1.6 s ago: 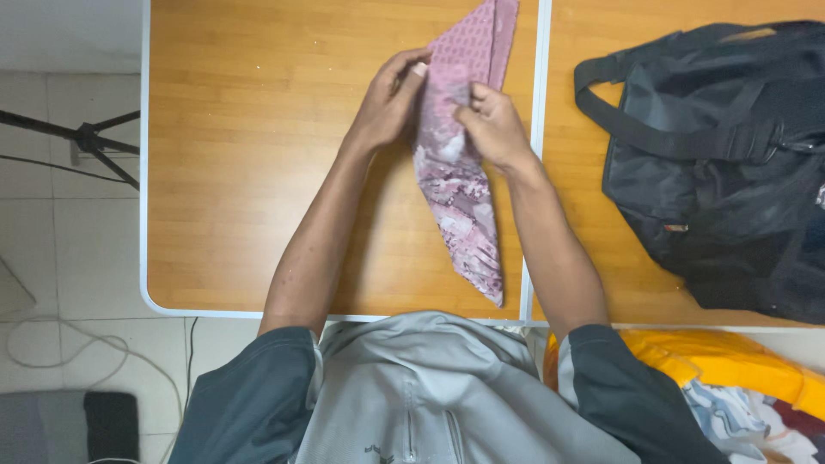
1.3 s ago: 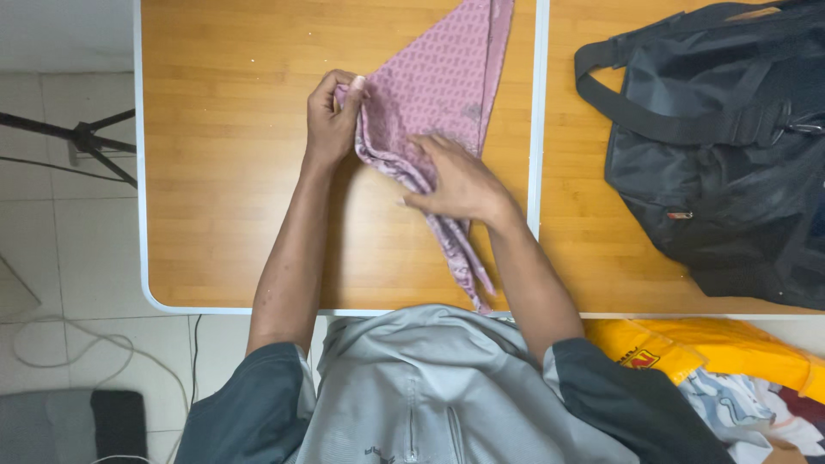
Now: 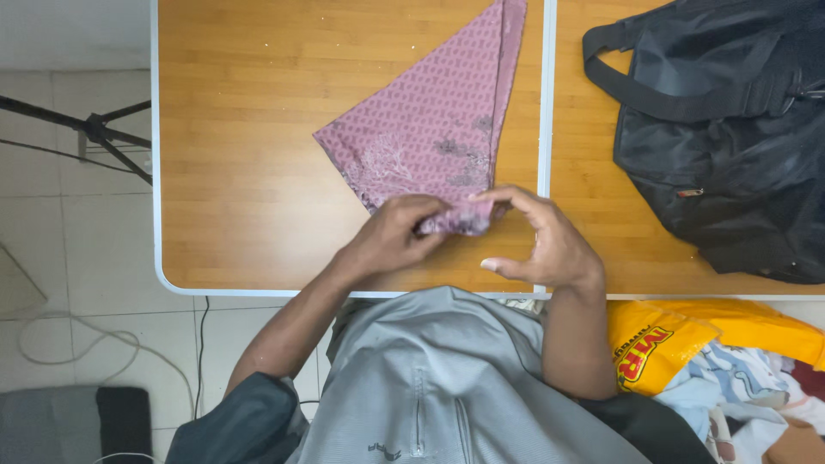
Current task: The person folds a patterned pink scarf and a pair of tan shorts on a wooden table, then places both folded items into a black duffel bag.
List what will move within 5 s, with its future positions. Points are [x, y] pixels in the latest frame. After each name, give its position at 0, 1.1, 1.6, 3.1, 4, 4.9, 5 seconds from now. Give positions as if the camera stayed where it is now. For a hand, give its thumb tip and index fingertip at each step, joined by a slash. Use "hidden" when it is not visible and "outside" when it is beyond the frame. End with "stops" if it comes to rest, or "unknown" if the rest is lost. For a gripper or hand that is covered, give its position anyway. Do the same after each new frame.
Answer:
pink patterned scarf: [432, 135] [442, 110] [443, 106] [438, 110] [443, 112] [451, 118] [451, 118]
left hand: [446, 232]/[453, 216] [431, 100]/[415, 80] [384, 124]/[374, 117] [374, 191]/[361, 188] [380, 188]/[368, 178] [432, 206]/[439, 185] [435, 189]/[442, 168]
right hand: [483, 260]/[478, 211] [454, 46]/outside [463, 46]/[490, 7] [418, 119]/[427, 54] [426, 107]/[423, 53] [426, 139]/[411, 100] [432, 148]/[412, 103]

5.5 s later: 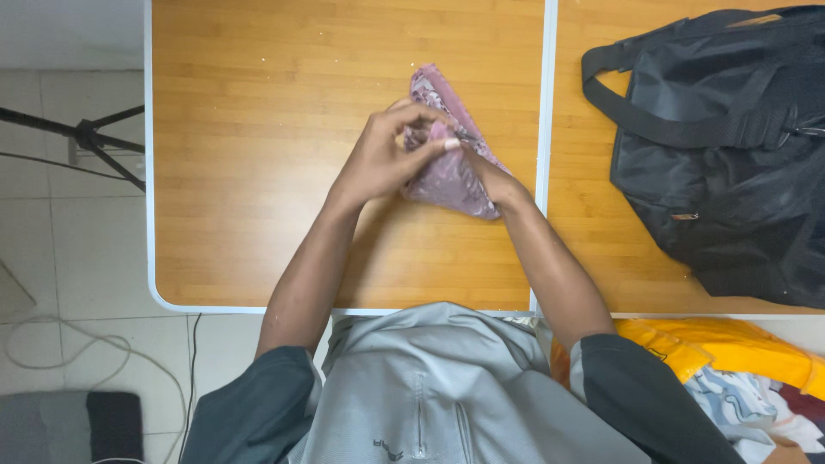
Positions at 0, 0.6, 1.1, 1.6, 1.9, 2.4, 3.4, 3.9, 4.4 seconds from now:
pink patterned scarf: [451, 161] [442, 143] [443, 138] [444, 129] [437, 134] [449, 180] [455, 160] [454, 172] [459, 212]
left hand: [453, 147]/[451, 127] [436, 63]/[433, 54] [452, 65]/[443, 59] [449, 150]/[457, 123] [427, 189]/[448, 131] [444, 154]/[435, 139] [443, 185]/[438, 132] [436, 154]/[425, 124] [459, 206]/[462, 184]
right hand: [438, 148]/[421, 138] [454, 134]/[467, 112] [443, 154]/[460, 112] [426, 192]/[447, 129] [452, 186]/[450, 135] [476, 160]/[463, 151] [477, 165]/[496, 126] [486, 174]/[506, 137] [489, 214]/[476, 181]

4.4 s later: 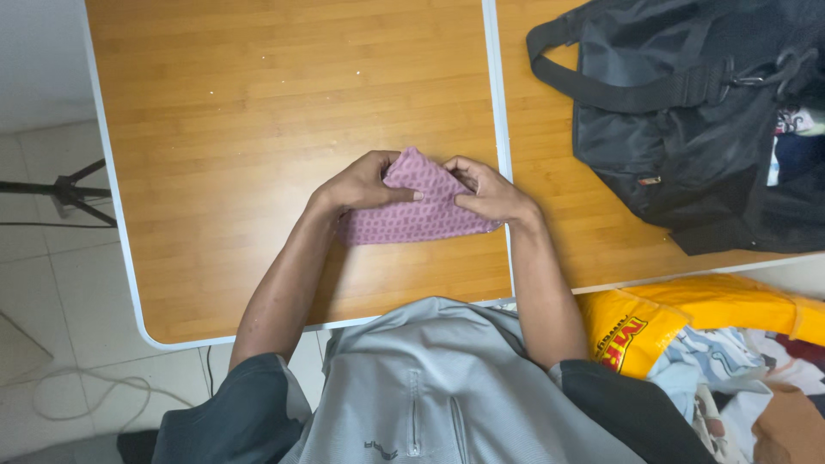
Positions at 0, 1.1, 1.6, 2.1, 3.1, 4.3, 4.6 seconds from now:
pink patterned scarf: [423, 206] [716, 212] [772, 149] outside [650, 114] [463, 238] [451, 229]
black duffel bag: [709, 122] [721, 82] [652, 132] [605, 149] [469, 168] [500, 180] [500, 190]
left hand: [420, 200]/[421, 178] [782, 55]/[684, 89] [659, 110]/[612, 110] [536, 186]/[501, 191] [440, 206]/[456, 156] [449, 127]/[437, 125] [461, 140]/[452, 129]
right hand: [453, 204]/[436, 174] [749, 233]/[738, 202] outside outside [661, 129]/[668, 83] [428, 223]/[412, 225] [449, 206]/[435, 224]

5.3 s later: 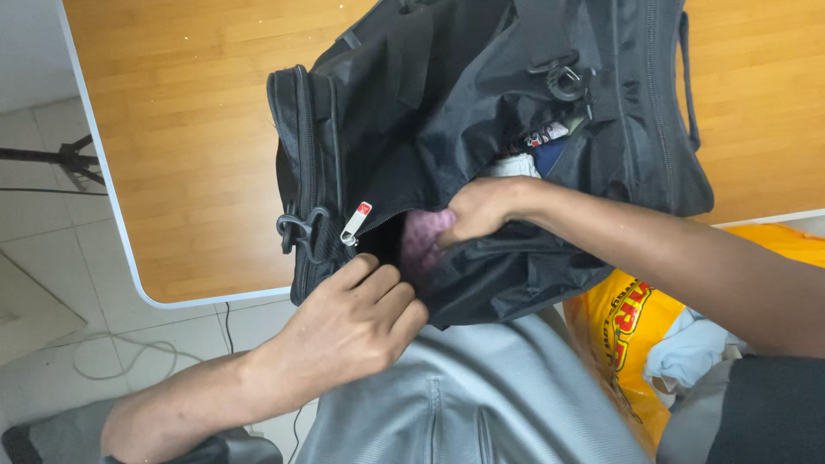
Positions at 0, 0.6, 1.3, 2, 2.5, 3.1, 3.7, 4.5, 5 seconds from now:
pink patterned scarf: [423, 240] [430, 238] [418, 254] [439, 217] [436, 235] [432, 257] [464, 219] [448, 222] [444, 235]
black duffel bag: [483, 161] [476, 170] [485, 172] [480, 182] [486, 173] stops
left hand: [398, 327]/[394, 322] [408, 347]/[399, 339] [414, 360]/[385, 335] [439, 370]/[432, 351] [440, 358]/[428, 342] [439, 351]/[427, 340] [429, 353]/[431, 335] [437, 355]/[437, 341] [430, 355]/[440, 335]
right hand: [445, 253]/[475, 232] [432, 207]/[426, 187] [447, 209]/[443, 193] [400, 238]/[392, 227] [403, 232]/[394, 217] [414, 237]/[408, 233] [420, 255]/[418, 241] [392, 273]/[372, 240] [485, 228]/[503, 210]

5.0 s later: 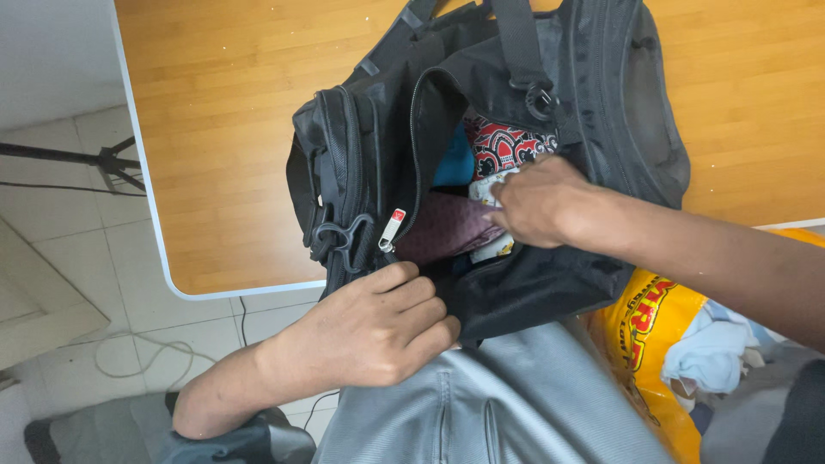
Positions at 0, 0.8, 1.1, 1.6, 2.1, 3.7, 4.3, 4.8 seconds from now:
pink patterned scarf: [449, 227] [443, 250] [438, 271] [438, 271] [438, 271] hidden hidden hidden
black duffel bag: [490, 165] [521, 153] [495, 169] [483, 171] [535, 140] outside [790, 51] [790, 51]
blue and white striped garment: hidden [772, 286] [772, 286] [772, 286] [772, 286] [772, 286] [772, 286] outside
left hand: [431, 343]/[440, 324] [447, 262]/[349, 182] [378, 328]/[307, 230] [386, 279]/[362, 217] [408, 231]/[391, 185] [644, 141]/[603, 50] [785, 291]/outside [781, 309]/outside
right hand: [492, 220]/[511, 203] [720, 120]/[771, 55] [700, 151]/[690, 117] [680, 192]/[736, 66] [801, 102]/[783, 85] unknown

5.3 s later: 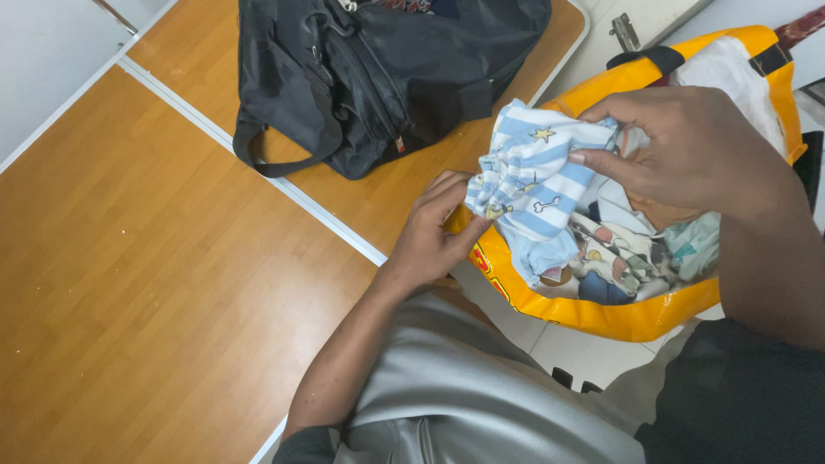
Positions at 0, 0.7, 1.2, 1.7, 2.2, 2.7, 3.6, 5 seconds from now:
blue and white striped garment: [539, 168] [670, 187] [613, 178] stops
tan shorts: hidden [575, 170] [600, 188] [509, 151] [231, 234] [105, 324] outside [185, 262]
left hand: [493, 219]/[493, 195] [538, 201]/[547, 192] [566, 202]/[581, 179] [449, 160]/[425, 77] [139, 278]/[148, 248] [75, 309]/[84, 300] outside [317, 249]/[278, 251]
right hand: [584, 166]/[592, 123] [723, 180]/[745, 147] [637, 176]/[637, 118] [558, 102]/[566, 72] [313, 86]/[320, 77] [206, 271]/[77, 208] [24, 229]/outside [186, 180]/[213, 168]

